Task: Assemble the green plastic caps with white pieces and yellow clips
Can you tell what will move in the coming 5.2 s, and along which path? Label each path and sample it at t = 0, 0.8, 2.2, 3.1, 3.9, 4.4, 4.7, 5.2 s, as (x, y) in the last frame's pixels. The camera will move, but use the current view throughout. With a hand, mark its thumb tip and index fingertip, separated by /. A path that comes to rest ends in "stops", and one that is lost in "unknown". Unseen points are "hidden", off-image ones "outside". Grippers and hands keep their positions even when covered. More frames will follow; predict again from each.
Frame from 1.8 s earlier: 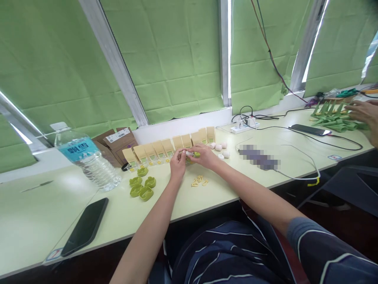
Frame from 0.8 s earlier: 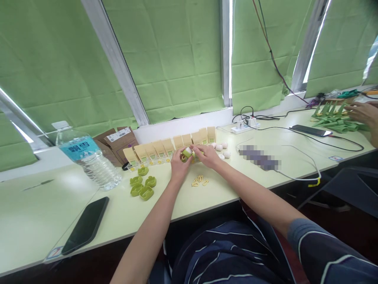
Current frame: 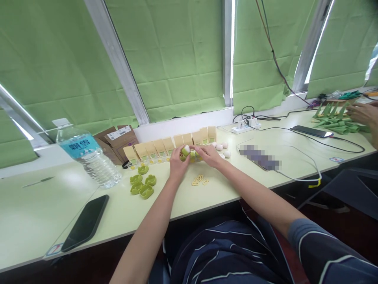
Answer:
green plastic cap: (184, 154) (164, 152) (168, 151) (180, 150) (185, 151) (186, 150) (187, 150) (188, 147)
white egg-shaped piece: (187, 149) (165, 148) (170, 147) (183, 147) (188, 148) (189, 149) stops
left hand: (190, 155)/(187, 145) (170, 150)/(162, 146) (175, 150)/(168, 145) (188, 152)/(181, 143) (191, 155)/(185, 146) (192, 156)/(187, 146) (192, 156)/(186, 145) (187, 151)/(181, 144)
right hand: (195, 148)/(189, 150) (179, 150)/(176, 151) (181, 151)/(179, 150) (189, 151)/(187, 146) (192, 147)/(189, 143) (192, 146)/(190, 144) (191, 148)/(189, 145) (189, 151)/(189, 143)

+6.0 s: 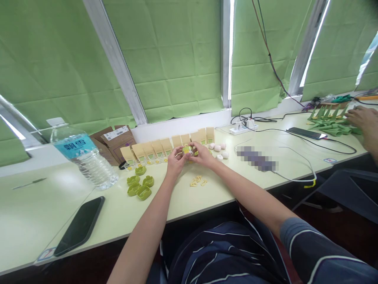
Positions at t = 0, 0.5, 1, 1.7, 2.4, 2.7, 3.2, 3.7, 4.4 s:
green plastic cap: (186, 149) (186, 149) (181, 153) (173, 160) (177, 161) (177, 161) (177, 161) (177, 161) hidden
green plastic cap: (140, 170) (140, 170) (140, 170) (140, 170) (140, 170) (140, 170) (142, 168) (145, 166) (180, 152)
small yellow clip: hidden hidden hidden (191, 184) (191, 184) (191, 184) (185, 184) (183, 183) (183, 177)
left hand: (190, 153)/(185, 148) (190, 153)/(184, 147) (179, 148)/(178, 150) (171, 161)/(172, 158) (176, 160)/(177, 159) (169, 157)/(171, 154) (147, 166)/(146, 162) (145, 169)/(144, 169) (182, 153)/(182, 151)
right hand: (187, 158)/(187, 147) (187, 156)/(187, 147) (185, 159)/(183, 148) (192, 154)/(189, 153) (192, 182)/(191, 179) (188, 184)/(188, 182) (185, 186)/(184, 184) (184, 186)/(182, 185) (184, 183)/(184, 180)

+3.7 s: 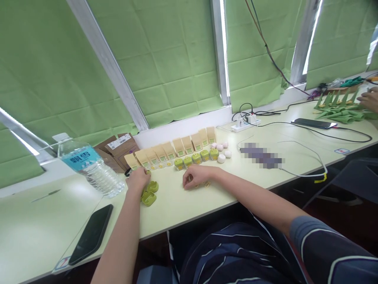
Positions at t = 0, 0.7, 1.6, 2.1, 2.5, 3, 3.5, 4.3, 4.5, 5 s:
green plastic cap: (147, 173) (180, 157) (181, 160) (182, 161) (182, 160) (183, 161) (183, 162) (184, 161) (183, 161) (184, 157)
small yellow clip: (185, 187) (185, 181) (186, 157) (184, 158) (184, 158) hidden hidden hidden hidden hidden
left hand: (148, 175)/(147, 174) (183, 156)/(183, 155) (185, 162)/(183, 152) (185, 163)/(186, 153) (187, 164)/(186, 152) (188, 164)/(187, 154) (189, 165)/(189, 154) (191, 164)/(189, 154) (190, 163)/(188, 153) (188, 161)/(185, 151)
right hand: (187, 189)/(185, 189) (187, 187)/(187, 183) (189, 156)/(186, 156) (187, 159)/(185, 158) (190, 160)/(188, 159) (191, 160)/(188, 159) (191, 160)/(188, 160) (188, 161)/(188, 160) (188, 160)/(187, 159) (190, 153)/(189, 149)

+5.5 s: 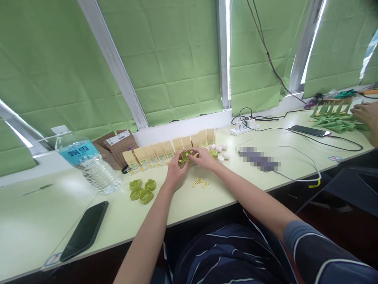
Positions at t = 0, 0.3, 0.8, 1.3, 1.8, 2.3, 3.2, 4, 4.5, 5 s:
right hand: (188, 156)/(186, 151) (187, 157)/(185, 152) (187, 159)/(184, 153) (187, 159)/(185, 154) (189, 159)/(185, 155) (188, 160)/(186, 156) (189, 160)/(187, 158) stops

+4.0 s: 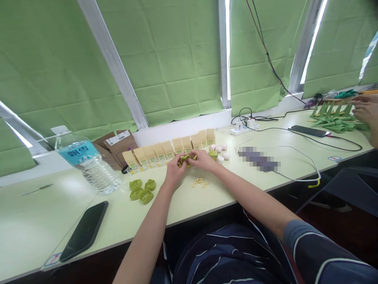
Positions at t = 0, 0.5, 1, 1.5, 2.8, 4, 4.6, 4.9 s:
right hand: (188, 160)/(187, 159) (189, 161)/(188, 160) (189, 161)/(188, 160) (189, 162)/(187, 159) (188, 163)/(189, 161) (212, 140)/(209, 137) (218, 151)/(218, 149) (218, 152)/(218, 148)

